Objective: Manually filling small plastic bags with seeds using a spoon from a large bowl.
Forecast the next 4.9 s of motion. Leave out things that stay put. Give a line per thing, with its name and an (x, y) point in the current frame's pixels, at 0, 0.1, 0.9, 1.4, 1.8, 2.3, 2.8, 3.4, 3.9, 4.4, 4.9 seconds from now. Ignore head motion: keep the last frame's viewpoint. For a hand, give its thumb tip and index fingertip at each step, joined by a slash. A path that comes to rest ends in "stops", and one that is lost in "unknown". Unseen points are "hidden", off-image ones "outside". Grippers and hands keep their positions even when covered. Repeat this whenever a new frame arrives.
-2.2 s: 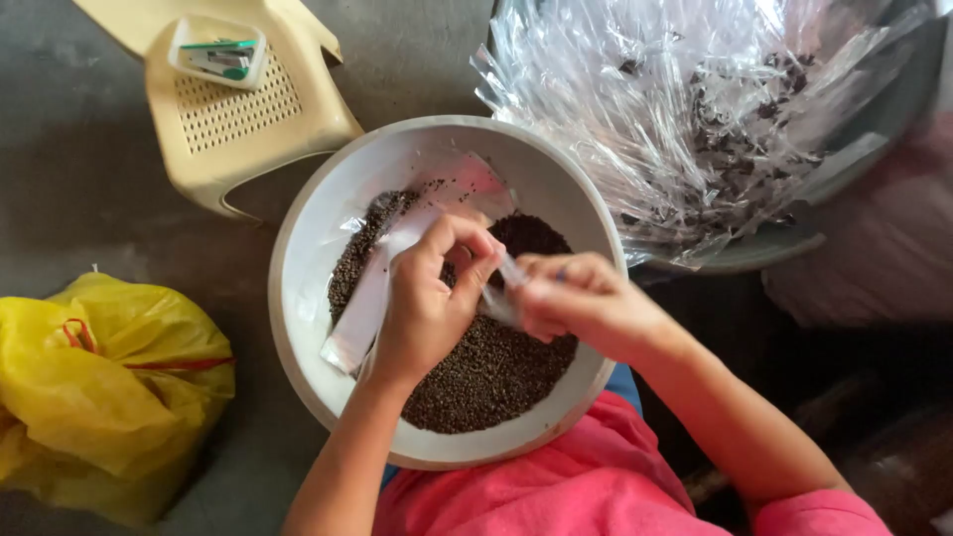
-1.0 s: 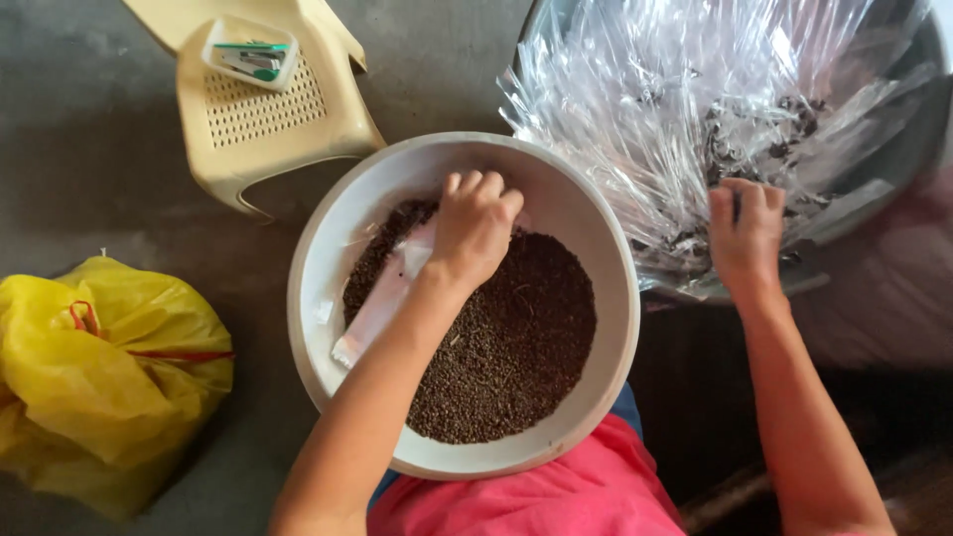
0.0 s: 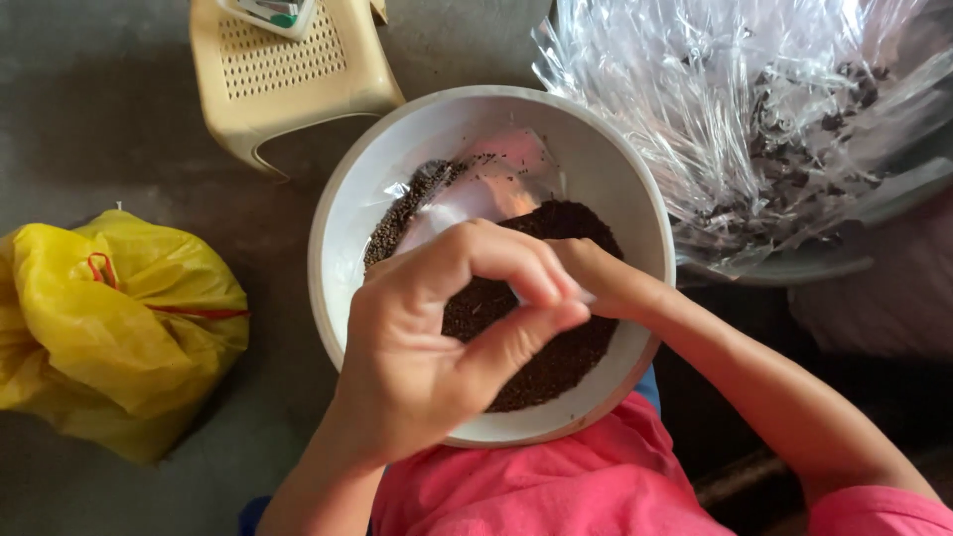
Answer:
small blue spoon: (549, 253) (544, 257) (735, 185) (790, 150) (627, 283) (625, 208) (623, 263) (785, 179) (695, 205) (587, 235) (663, 201)
narrow clear plastic bag: (578, 295) (535, 260) (572, 253) (646, 192) (568, 252) (586, 222) (531, 150) (726, 132) hidden hidden hidden
narrow clear plastic bag: hidden hidden hidden hidden hidden hidden hidden (556, 162) (601, 260) (537, 303) (533, 232)
left hand: (574, 324)/(549, 308) (548, 315)/(516, 289) (604, 252)/(590, 223) (595, 236)/(603, 257) (534, 225)/(554, 197) (576, 245)/(568, 229) (472, 66)/(480, 81) (542, 149)/(542, 151) (595, 260)/(598, 241) (553, 327)/(521, 314) (589, 234)/(550, 186)
right hand: (539, 272)/(535, 272) (541, 283)/(537, 280) (753, 174)/(735, 172) (734, 142)/(746, 152) (585, 294)/(588, 254) (589, 218)/(587, 206) (588, 255)/(587, 252) (792, 153)/(744, 165) (555, 274)/(558, 223) (597, 199)/(582, 232) (538, 272)/(537, 234)

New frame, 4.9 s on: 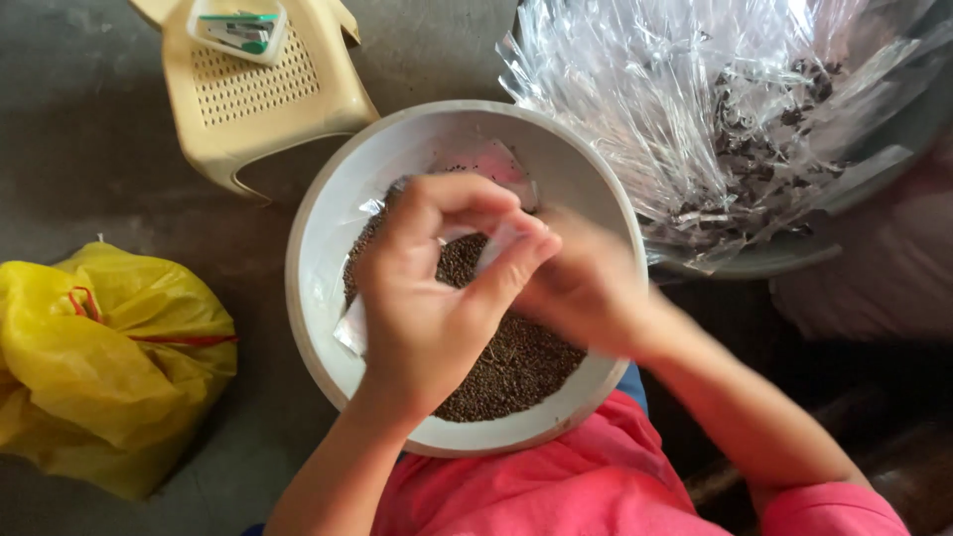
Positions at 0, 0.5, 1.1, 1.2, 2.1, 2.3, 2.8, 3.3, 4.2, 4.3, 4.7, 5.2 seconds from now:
small blue spoon: (626, 208) (716, 158) (575, 230) (584, 236) (611, 303) (716, 195) (706, 192) (654, 215) (612, 242) (570, 256) (530, 241) (563, 261)
narrow clear plastic bag: (500, 247) (582, 216) (543, 274) (535, 253) (476, 189) (652, 127) hidden hidden hidden hidden hidden hidden
narrow clear plastic bag: hidden hidden hidden hidden hidden hidden hidden hidden (532, 206) (535, 209) (522, 334) (506, 319)
left hand: (549, 247)/(505, 204) (520, 259)/(532, 289) (532, 258)/(551, 278) (525, 254)/(539, 258) (364, 79)/(372, 94) (479, 106)/(475, 88) (503, 276)/(502, 283) (523, 197)/(523, 190) (539, 213)/(530, 207) (533, 213)/(531, 208) (517, 403)/(475, 387) (544, 332)/(518, 297)
right hand: (512, 284)/(507, 247) (659, 164)/(658, 163) (542, 224)/(555, 228) (542, 234)/(565, 230) (569, 290)/(568, 288) (690, 181)/(683, 173) (671, 180)/(682, 155) (634, 203)/(604, 207) (627, 193)/(587, 228) (589, 215)/(563, 207) (526, 259)/(519, 257) (570, 230)/(564, 249)

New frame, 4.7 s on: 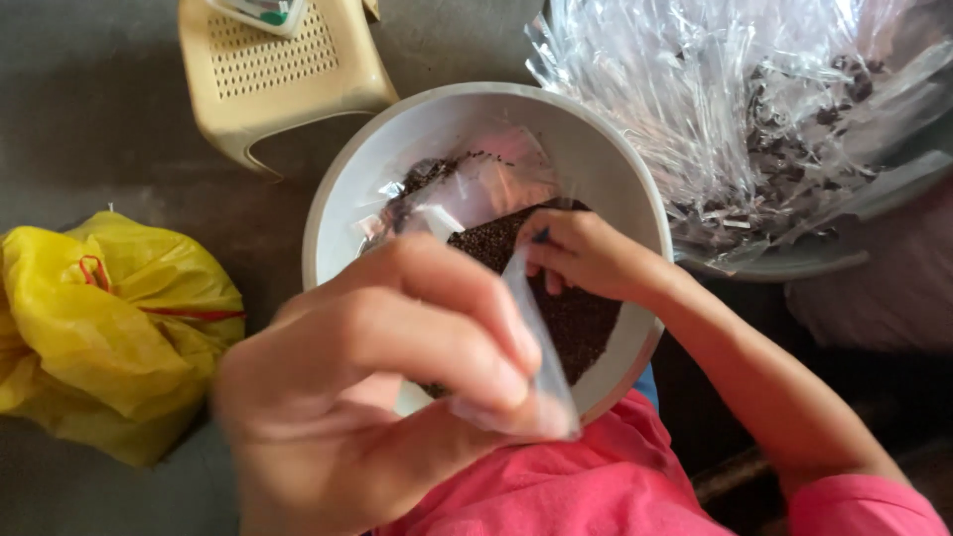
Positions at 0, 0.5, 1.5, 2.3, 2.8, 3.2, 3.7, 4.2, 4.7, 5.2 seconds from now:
small blue spoon: (541, 237) (579, 260) (575, 321) (586, 271) (591, 248) (597, 257) (760, 174) (732, 180) (649, 212) (561, 246)
narrow clear plastic bag: (536, 335) (518, 319) (509, 291) (537, 266) (542, 248) (539, 248) (699, 141) hidden hidden hidden
narrow clear plastic bag: hidden hidden hidden hidden hidden hidden hidden (462, 181) (583, 303) (490, 322)
left hand: (549, 421)/(507, 404) (557, 333)/(532, 297) (490, 187)/(506, 184) (519, 254)/(533, 252) (538, 249)/(541, 226) (543, 251)/(539, 250) (526, 174)/(536, 164) (519, 205)/(528, 210) (583, 323)/(574, 316) (531, 337)/(503, 323)
right hand: (536, 256)/(529, 253) (587, 228)/(580, 248) (529, 325)/(525, 319) (565, 287)/(558, 225) (552, 261)/(553, 248) (554, 248)/(544, 233) (742, 163)/(747, 164) (784, 142)/(730, 161) (522, 306)/(512, 291) (571, 197)/(560, 233)

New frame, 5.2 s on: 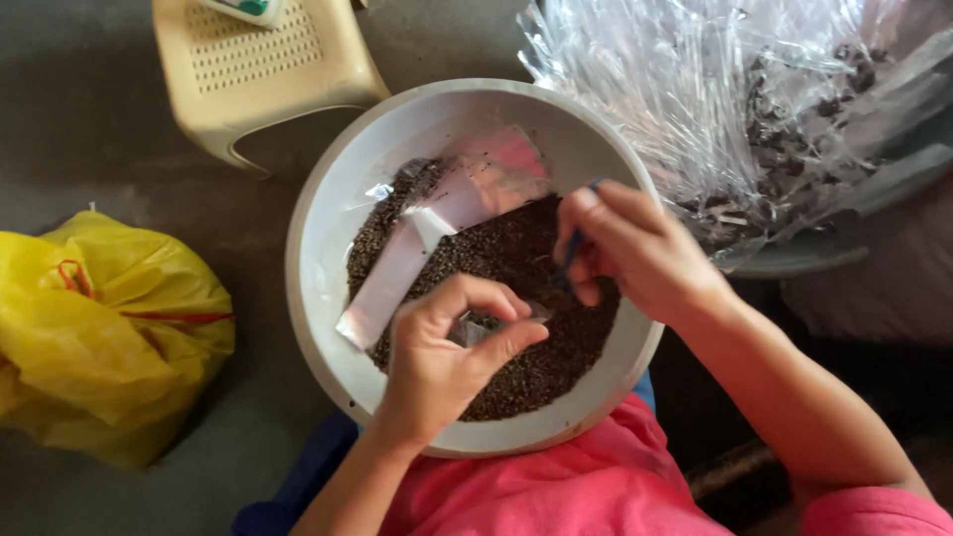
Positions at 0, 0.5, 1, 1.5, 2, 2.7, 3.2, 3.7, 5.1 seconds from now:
small blue spoon: (572, 246) (621, 244) (684, 243) (595, 215) (612, 236) (766, 246) (742, 213) (522, 238) hidden
narrow clear plastic bag: (499, 323) (522, 307) (565, 220) (546, 211) (559, 228) (646, 151) hidden hidden hidden
narrow clear plastic bag: hidden hidden hidden hidden hidden hidden (534, 190) (514, 351) (609, 199)
left hand: (541, 339)/(513, 324) (573, 242)/(510, 200) (506, 194)/(514, 193) (548, 230)/(569, 224) (551, 272)/(552, 240) (561, 82)/(557, 101) (534, 205)/(543, 194) (522, 391)/(485, 402) (543, 255)/(556, 272)
right hand: (584, 196)/(571, 232) (518, 302)/(504, 286) (625, 254)/(629, 269) (565, 209)/(575, 188) (563, 248)/(560, 247) (733, 227)/(727, 214) (798, 165)/(739, 188) (526, 259)/(506, 260) (698, 148)/(700, 147)

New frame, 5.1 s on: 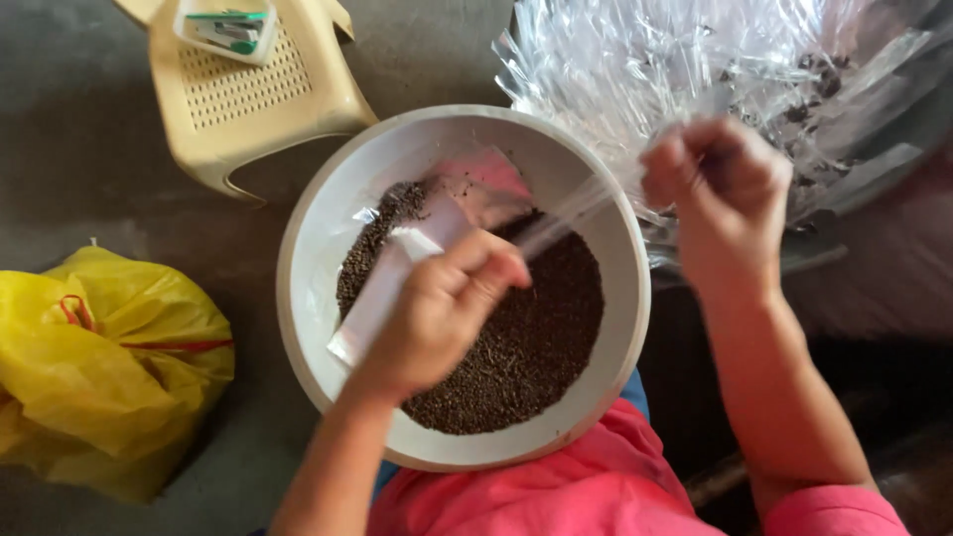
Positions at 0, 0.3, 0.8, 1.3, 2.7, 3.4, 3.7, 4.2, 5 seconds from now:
small blue spoon: hidden (552, 356) (529, 270) (566, 268) (503, 266) hidden hidden hidden (571, 239)
narrow clear plastic bag: (575, 211) (493, 336) (489, 261) (508, 244) hidden hidden hidden hidden hidden
narrow clear plastic bag: hidden hidden hidden hidden (418, 366) (491, 254) (573, 236) (519, 256) (528, 267)
left hand: (513, 270)/(529, 285) (467, 246)/(471, 220) (484, 246)/(483, 237) (501, 200)/(499, 214) (496, 383)/(420, 352) (509, 293)/(407, 259) (535, 294)/(539, 308) (497, 278)/(517, 267) (548, 291)/(524, 275)
right hand: (658, 156)/(659, 155) (513, 368)/(502, 360) (489, 292)/(493, 282) (522, 268)/(519, 260) (495, 284)/(496, 297) (492, 327)/(478, 308) (625, 192)/(624, 189) (544, 232)/(514, 199) (537, 245)/(527, 201)

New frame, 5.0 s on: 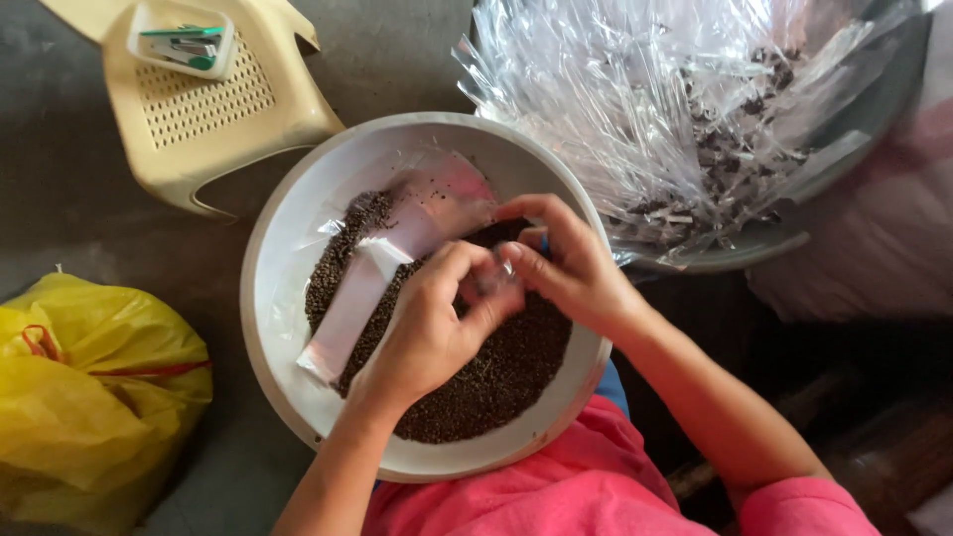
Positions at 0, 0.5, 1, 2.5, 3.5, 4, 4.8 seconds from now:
small blue spoon: (543, 243) (546, 275) (745, 179) hidden (545, 236) (541, 321) (742, 166)
narrow clear plastic bag: (502, 272) (475, 247) (693, 134) hidden hidden hidden hidden
narrow clear plastic bag: hidden hidden hidden (464, 272) (517, 229) (497, 341) (694, 127)
left hand: (523, 295)/(498, 281) (453, 222)/(454, 228) (490, 199)/(494, 203) (490, 281)/(446, 252) (499, 289)/(519, 294) (495, 307)/(491, 306) (484, 224)/(492, 214)
right hand: (509, 250)/(498, 207) (521, 280)/(524, 279) (727, 173)/(730, 168) (492, 297)/(490, 245) (524, 237)/(532, 244) (509, 340)/(522, 367) (723, 163)/(746, 138)

